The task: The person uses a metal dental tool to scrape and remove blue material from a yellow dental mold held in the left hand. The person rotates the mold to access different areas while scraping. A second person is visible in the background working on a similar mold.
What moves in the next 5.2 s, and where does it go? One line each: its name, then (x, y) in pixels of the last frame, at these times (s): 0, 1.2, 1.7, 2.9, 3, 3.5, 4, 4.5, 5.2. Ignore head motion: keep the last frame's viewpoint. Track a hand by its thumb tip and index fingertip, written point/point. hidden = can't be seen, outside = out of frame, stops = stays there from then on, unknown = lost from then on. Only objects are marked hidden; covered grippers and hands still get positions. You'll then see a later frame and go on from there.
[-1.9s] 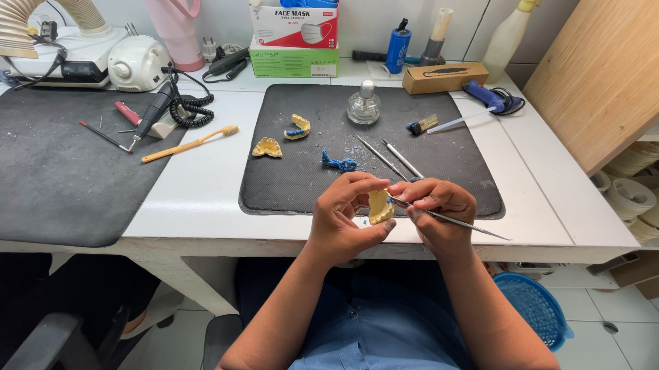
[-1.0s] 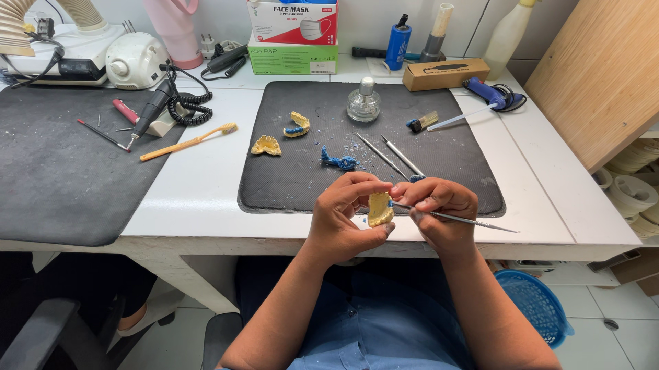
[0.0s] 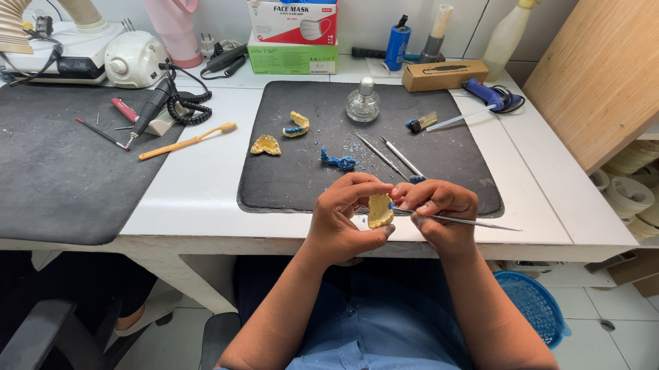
yellow dental mold with blue spot: (380, 211) (366, 205) (366, 208) (367, 210) (368, 211) (370, 214) (373, 217) (360, 208) (363, 210)
thin double-ended metal carver: (456, 220) (443, 228) (440, 231) (442, 229) (444, 231) (445, 233) (445, 229) (454, 195) (447, 202)
left hand: (392, 230)/(392, 191) (382, 213)/(383, 187) (381, 208)/(380, 191) (380, 208)/(376, 194) (380, 210)/(376, 195) (382, 208)/(378, 199) (382, 208)/(381, 200) (390, 211)/(378, 197) (401, 230)/(380, 201)
right hand: (412, 216)/(421, 216) (399, 217)/(405, 217) (395, 220)/(403, 218) (397, 221)/(405, 219) (397, 224)/(405, 223) (396, 225)/(408, 224) (396, 221)/(406, 223) (416, 179)/(423, 176) (408, 184)/(404, 176)

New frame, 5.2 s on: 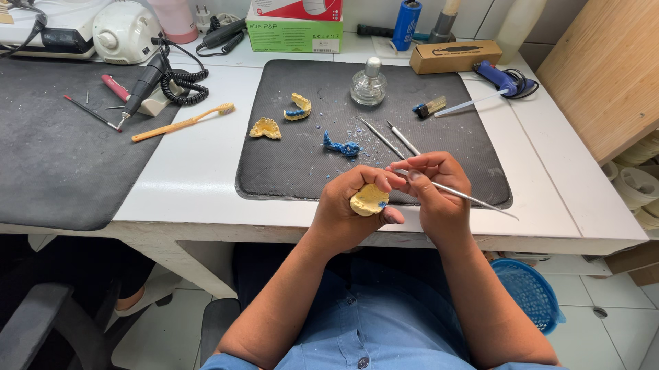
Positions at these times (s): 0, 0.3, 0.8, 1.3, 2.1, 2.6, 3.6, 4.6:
yellow dental mold with blue spot: (369, 199) (374, 196) (382, 195) (379, 195) (361, 176) (351, 161) (378, 188) (378, 177)
thin double-ended metal carver: (456, 192) (446, 220) (451, 219) (446, 213) (465, 204) (473, 206) (436, 213) (442, 221)
left hand: (407, 221)/(387, 190) (407, 221)/(386, 175) (371, 194)/(386, 183) (386, 187)/(382, 198) (332, 157)/(351, 171) (362, 170)/(346, 133) (381, 191)/(389, 171) (363, 171)/(380, 146)
right hand: (416, 172)/(412, 164) (403, 202)/(394, 185) (391, 205)/(398, 199) (393, 205)/(396, 207) (426, 184)/(435, 174) (492, 177)/(436, 176) (398, 199)/(404, 185) (411, 194)/(417, 185)

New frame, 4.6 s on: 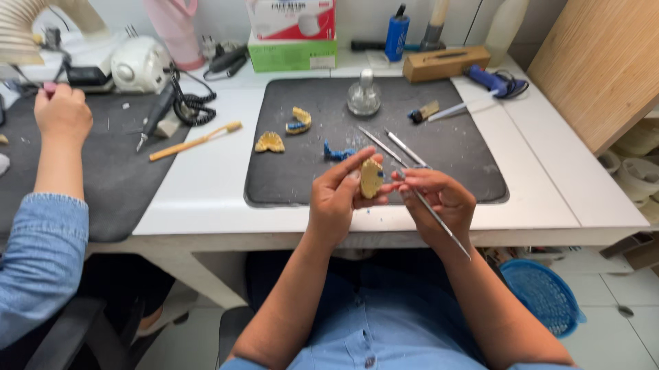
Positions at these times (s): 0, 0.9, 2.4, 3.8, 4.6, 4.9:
yellow dental mold with blue spot: (372, 178) (375, 181) (375, 183) (388, 196) (354, 166) (357, 170)
thin double-ended metal carver: (433, 214) (428, 222) (436, 214) (443, 197) (453, 204) (450, 204)
left hand: (357, 173)/(371, 150) (369, 178)/(378, 159) (367, 179)/(378, 162) (386, 202)/(392, 177) (348, 169)/(344, 149) (345, 166)/(347, 146)
right hand: (403, 191)/(407, 182) (397, 198)/(400, 197) (403, 197)/(407, 198) (417, 177)/(419, 172) (433, 178)/(425, 171) (423, 184)/(420, 181)

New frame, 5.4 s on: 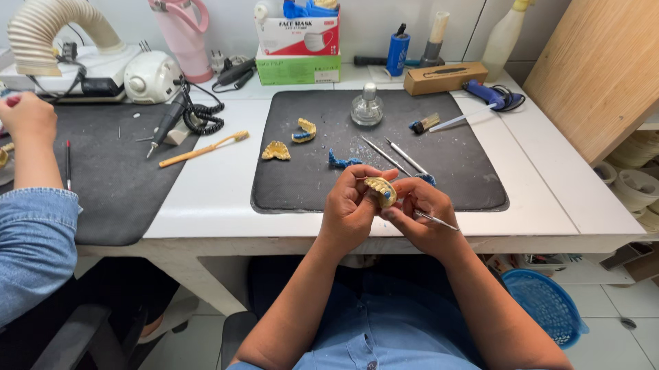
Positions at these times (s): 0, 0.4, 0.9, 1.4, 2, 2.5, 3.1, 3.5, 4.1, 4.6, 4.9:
yellow dental mold with blue spot: (380, 191) (383, 188) (373, 177) (381, 182) (395, 190) (385, 179) stops
thin double-ended metal carver: (427, 216) (436, 213) (457, 211) (455, 199) (459, 203) (455, 214) (441, 223) (440, 220) (443, 217) stops
left hand: (379, 187)/(380, 175) (388, 190)/(385, 179) (375, 179)/(366, 171) (380, 188)/(370, 173) (394, 200)/(395, 177) (389, 193)/(380, 170) stops
right hand: (386, 210)/(388, 193) (395, 201)/(398, 183) (404, 204)/(426, 152) (406, 193)/(413, 163) (424, 186)/(405, 174) (430, 196)/(430, 191) (411, 204)/(413, 198) stops

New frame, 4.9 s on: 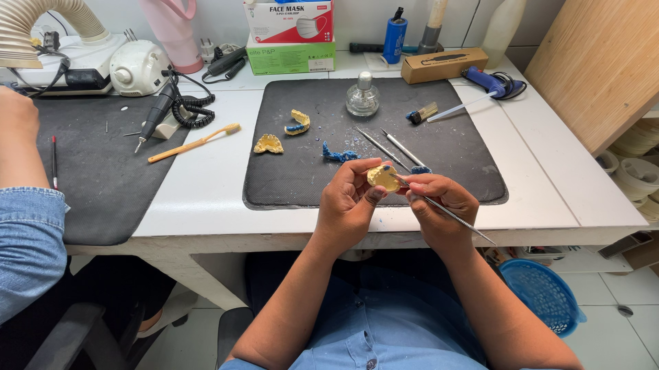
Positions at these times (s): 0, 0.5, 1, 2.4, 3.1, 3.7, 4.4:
yellow dental mold with blue spot: (383, 178) (383, 175) (384, 175) (367, 169) (367, 170) (383, 180) (385, 183)
left hand: (386, 190)/(380, 164) (383, 188)/(378, 162) (389, 191)/(383, 163) (356, 173)/(363, 153) (355, 173)/(363, 153) (378, 185)/(381, 161) (383, 187)/(385, 164)

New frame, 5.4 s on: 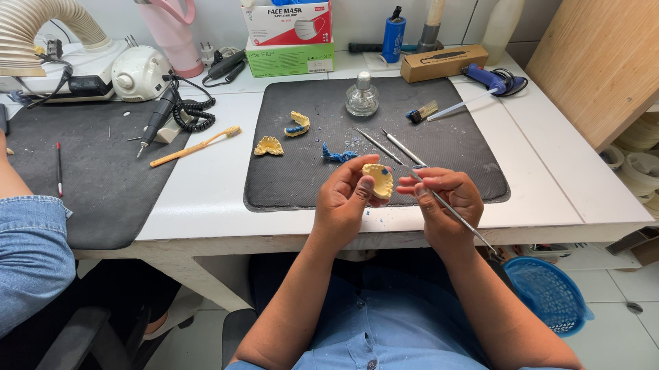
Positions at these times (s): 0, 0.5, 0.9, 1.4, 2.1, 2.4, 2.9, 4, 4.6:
yellow dental mold with blue spot: (377, 180) (341, 159) (341, 175) (354, 171) (362, 172) (371, 172) (365, 170) (366, 184) (366, 187)
thin double-ended metal carver: (453, 211) (449, 127) hidden hidden (442, 149) stops
thick-handled silver scalpel: (404, 148) (404, 148) (389, 152) (398, 103) (409, 182) (429, 176) (420, 190) (417, 211) (412, 215)
left hand: (369, 178)/(376, 160) (327, 161)/(334, 143) (320, 167)/(341, 153) (341, 172)/(351, 152) (362, 165)/(366, 145) (372, 171)/(370, 153) (375, 170)/(364, 155) (376, 179)/(372, 172) (376, 179)/(373, 175)
right hand: (420, 190)/(427, 185) (445, 142)/(467, 156) (398, 157)/(417, 155) (411, 112)/(411, 95) (399, 175)/(400, 152) (407, 165)/(412, 153) (399, 178)/(413, 173) (386, 196)/(395, 191) (383, 198)/(392, 194)

